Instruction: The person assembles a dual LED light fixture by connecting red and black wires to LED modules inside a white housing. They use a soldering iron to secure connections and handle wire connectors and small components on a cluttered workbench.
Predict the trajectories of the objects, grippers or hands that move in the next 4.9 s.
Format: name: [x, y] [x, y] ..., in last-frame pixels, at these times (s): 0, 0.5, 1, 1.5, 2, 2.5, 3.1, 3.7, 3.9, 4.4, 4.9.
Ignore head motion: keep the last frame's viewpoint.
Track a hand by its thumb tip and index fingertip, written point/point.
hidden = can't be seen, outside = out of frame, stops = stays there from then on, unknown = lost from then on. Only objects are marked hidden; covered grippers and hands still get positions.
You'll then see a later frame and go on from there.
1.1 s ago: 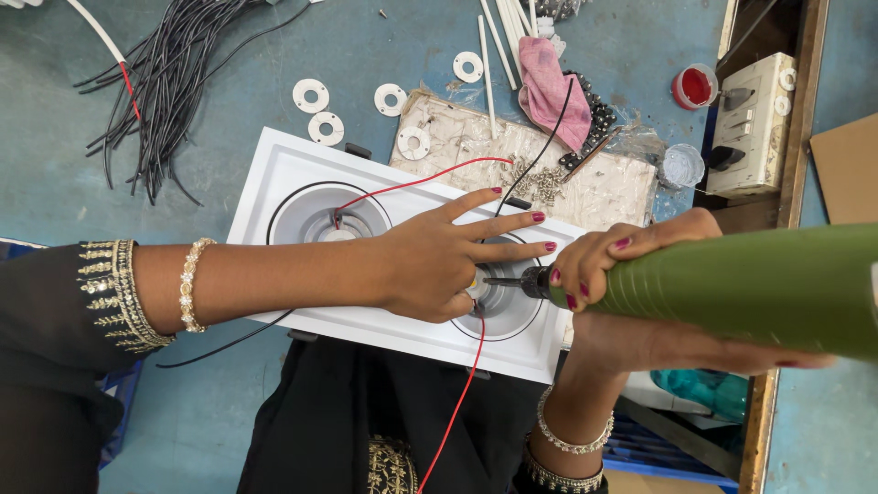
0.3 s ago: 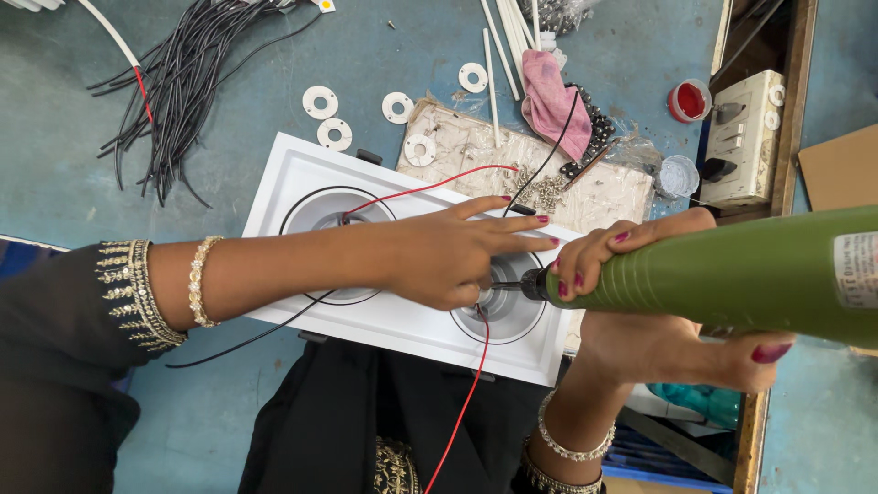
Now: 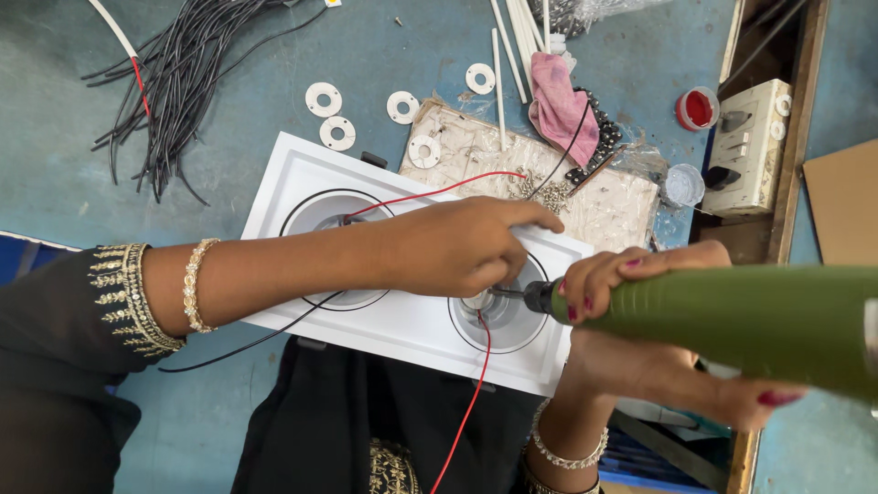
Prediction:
white dual LED light fixture: [416, 263] [416, 263] [416, 263] [416, 263] [416, 263] [416, 263] [416, 263] [429, 275] [444, 249] [424, 174] outside
green electric screwdriver: [713, 316] [678, 318] [620, 280] hidden hidden hidden hidden hidden hidden hidden hidden
left hand: [499, 268]/[496, 283] [498, 195]/[489, 179] [507, 197]/[458, 218] [510, 193]/[464, 213] [517, 236]/[531, 214] [541, 237]/[531, 221] [486, 282]/[476, 254] [312, 264]/[328, 218] [301, 273]/[319, 228] [273, 265]/[290, 227] outside
right hand: [802, 434]/[638, 296] [759, 467]/[631, 291] [783, 410]/[628, 275] [809, 420]/[640, 278] outside outside outside/[790, 449] [877, 410]/[790, 351] [739, 308]/[697, 288] [603, 241]/[600, 241] [586, 266]/[586, 265]

